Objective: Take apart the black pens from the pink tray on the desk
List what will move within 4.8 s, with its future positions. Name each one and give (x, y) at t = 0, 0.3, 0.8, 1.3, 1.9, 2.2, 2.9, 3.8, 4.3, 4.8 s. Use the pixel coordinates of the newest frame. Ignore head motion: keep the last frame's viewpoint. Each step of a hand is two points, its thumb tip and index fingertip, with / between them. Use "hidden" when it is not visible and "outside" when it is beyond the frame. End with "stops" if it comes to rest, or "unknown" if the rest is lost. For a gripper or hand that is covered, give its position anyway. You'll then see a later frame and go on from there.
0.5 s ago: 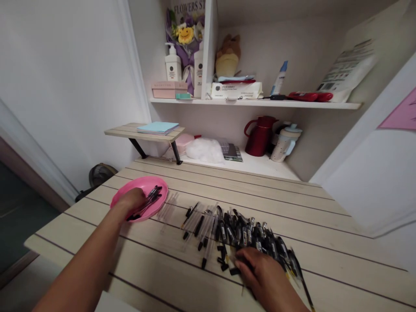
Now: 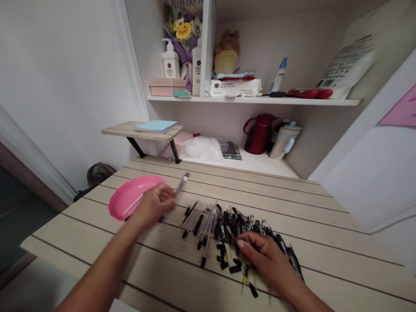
black pen with clear barrel: (177, 191) (226, 242) (214, 258) (224, 245) (221, 253) (221, 252) (220, 251) (217, 253) (211, 254) (202, 262)
left hand: (175, 202)/(174, 197) (227, 254)/(229, 250) (224, 255)/(219, 249) (234, 252)/(229, 247) (230, 242)/(231, 250) (227, 238)/(229, 248) (227, 239)/(227, 244) (224, 243)/(221, 246) (224, 248)/(219, 254) (211, 257)/(214, 250)
right hand: (239, 242)/(236, 248) (238, 224)/(234, 227) (242, 237)/(239, 233) (236, 229)/(241, 238) (238, 232)/(235, 234) (242, 230)/(233, 225) (235, 228)/(236, 232) (232, 243)/(234, 244) (246, 219)/(247, 225) (251, 217)/(252, 220)

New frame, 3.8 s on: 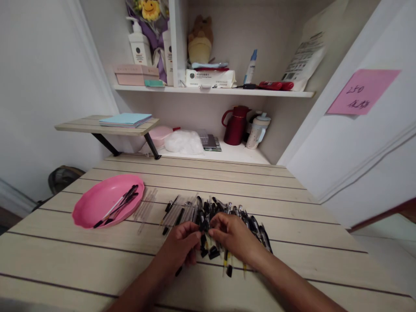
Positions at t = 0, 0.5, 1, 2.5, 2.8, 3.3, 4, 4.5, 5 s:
black pen with clear barrel: (195, 244) (188, 248) (180, 256) (198, 223) (199, 222) (199, 223) (201, 234) (199, 237) (190, 233)
black pen refill: hidden hidden hidden hidden hidden hidden (210, 222) (236, 193) hidden
left hand: (202, 234)/(200, 237) (201, 239)/(198, 245) (190, 250)/(193, 242) (198, 211)/(189, 209) (198, 210)/(190, 209) (199, 211)/(189, 209) (207, 219)/(200, 216) (204, 233)/(203, 231) (195, 212)/(192, 208)
right hand: (210, 233)/(212, 233) (222, 208)/(223, 213) (226, 205)/(228, 208) (208, 248)/(219, 252) (204, 241)/(211, 256) (205, 240)/(211, 254) (217, 224)/(218, 234) (251, 177)/(250, 185) (220, 200)/(220, 200)

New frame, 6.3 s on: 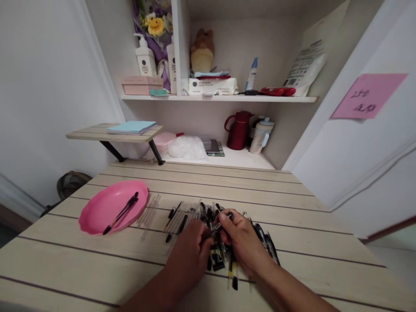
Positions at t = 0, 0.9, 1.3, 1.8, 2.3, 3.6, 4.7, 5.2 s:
black pen with clear barrel: (212, 231) (198, 258) (205, 261) (211, 260) (212, 260) (205, 266) (207, 267) (216, 263)
left hand: (213, 241)/(212, 243) (212, 246)/(206, 246) (216, 248)/(214, 242) (220, 243)/(221, 249) (217, 243)/(221, 251) (214, 243)/(219, 250) (218, 246)/(220, 252) (228, 255)/(222, 251)
right hand: (221, 214)/(216, 220) (226, 235)/(227, 228) (233, 223)/(235, 234) (225, 223)/(224, 227) (230, 224)/(220, 223) (238, 242)/(240, 238) (247, 206)/(252, 211) (225, 236)/(232, 245)

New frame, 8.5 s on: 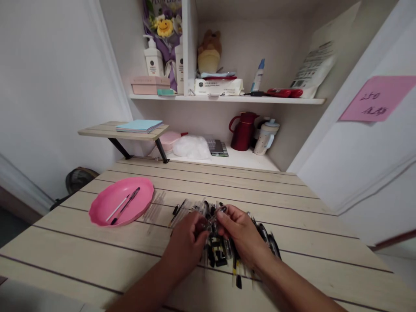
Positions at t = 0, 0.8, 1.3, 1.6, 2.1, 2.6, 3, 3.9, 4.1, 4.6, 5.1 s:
black pen with clear barrel: (208, 224) (204, 261) (220, 260) (221, 259) (219, 259) (211, 259) (215, 261) (216, 271) (214, 272) (216, 267) (207, 244)
left hand: (207, 233)/(208, 231) (219, 248)/(218, 244) (228, 246)/(230, 252) (228, 246)/(231, 251) (225, 248)/(236, 256) (220, 242)/(225, 243) (224, 245)/(228, 248) (226, 250)/(231, 270) (225, 253)/(228, 269) (226, 250)/(229, 265) (216, 231)/(213, 235)
right hand: (217, 215)/(216, 218) (248, 229)/(251, 229) (237, 231)/(231, 231) (236, 228)/(235, 236) (245, 225)/(237, 226) (242, 238)/(249, 241) (248, 233)/(251, 242) (255, 215)/(254, 217) (262, 208)/(262, 212) (243, 222)/(244, 223) (241, 235)/(244, 238)

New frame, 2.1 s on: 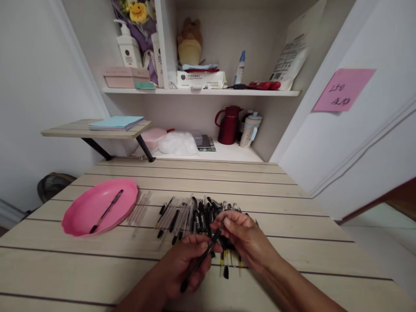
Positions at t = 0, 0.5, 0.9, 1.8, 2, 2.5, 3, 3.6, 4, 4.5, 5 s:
black pen with clear barrel: (203, 256) (197, 256) (201, 258) (201, 268) (200, 269) (202, 263) (194, 241) (189, 237) (189, 237) hidden hidden
black pen with clear barrel: (107, 211) (107, 211) (107, 211) (107, 211) (107, 211) (107, 211) (107, 211) (107, 208) (109, 200) (209, 234) (196, 260)
clear pen cap with black clip: (118, 196) (118, 196) (118, 196) (118, 196) (118, 196) (118, 196) (118, 196) (117, 196) (117, 190) (223, 220) (239, 216)
left hand: (210, 243)/(221, 250) (206, 237)/(211, 238) (210, 240)/(214, 242) (211, 245)/(217, 264) (210, 248)/(214, 263) (211, 245)/(215, 259) (202, 227)/(200, 231) (118, 200)/(113, 205) (114, 204)/(110, 207) (208, 243)/(206, 247) (210, 246)/(208, 244)
right hand: (228, 218)/(221, 220) (228, 231)/(234, 233) (233, 225)/(236, 233) (238, 207)/(238, 209) (245, 200)/(245, 203) (227, 216)/(228, 216) (227, 228)/(230, 230) (239, 225)/(239, 232) (236, 225)/(239, 232) (225, 214)/(221, 216) (238, 222)/(238, 219)

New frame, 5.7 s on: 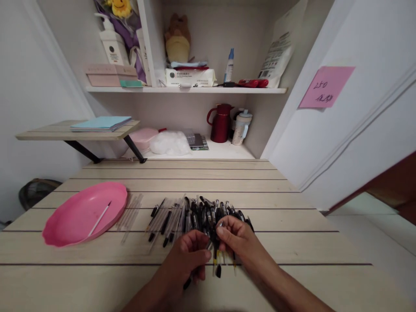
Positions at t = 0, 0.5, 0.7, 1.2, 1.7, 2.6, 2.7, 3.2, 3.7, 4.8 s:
black pen with clear barrel: (199, 261) (204, 255) (203, 260) (203, 263) (202, 278) (206, 276) (207, 274) (205, 280) (208, 254) hidden
black pen refill: hidden hidden hidden hidden hidden hidden hidden (237, 234) (255, 229) hidden
left hand: (213, 254)/(208, 246) (217, 252)/(210, 247) (213, 241)/(215, 255) (211, 236)/(216, 252) (214, 244)/(221, 263) (217, 244)/(221, 256) (222, 249)/(221, 259) (222, 259)/(223, 269) (216, 247)/(215, 249) (229, 263)/(227, 255)
right hand: (217, 228)/(220, 235) (222, 223)/(218, 224) (222, 224)/(217, 224) (224, 223)/(218, 226) (240, 209)/(234, 211) (231, 239)/(232, 241) (223, 245)/(224, 244) (254, 209)/(252, 211) (257, 207)/(253, 210) (247, 217)/(249, 220)

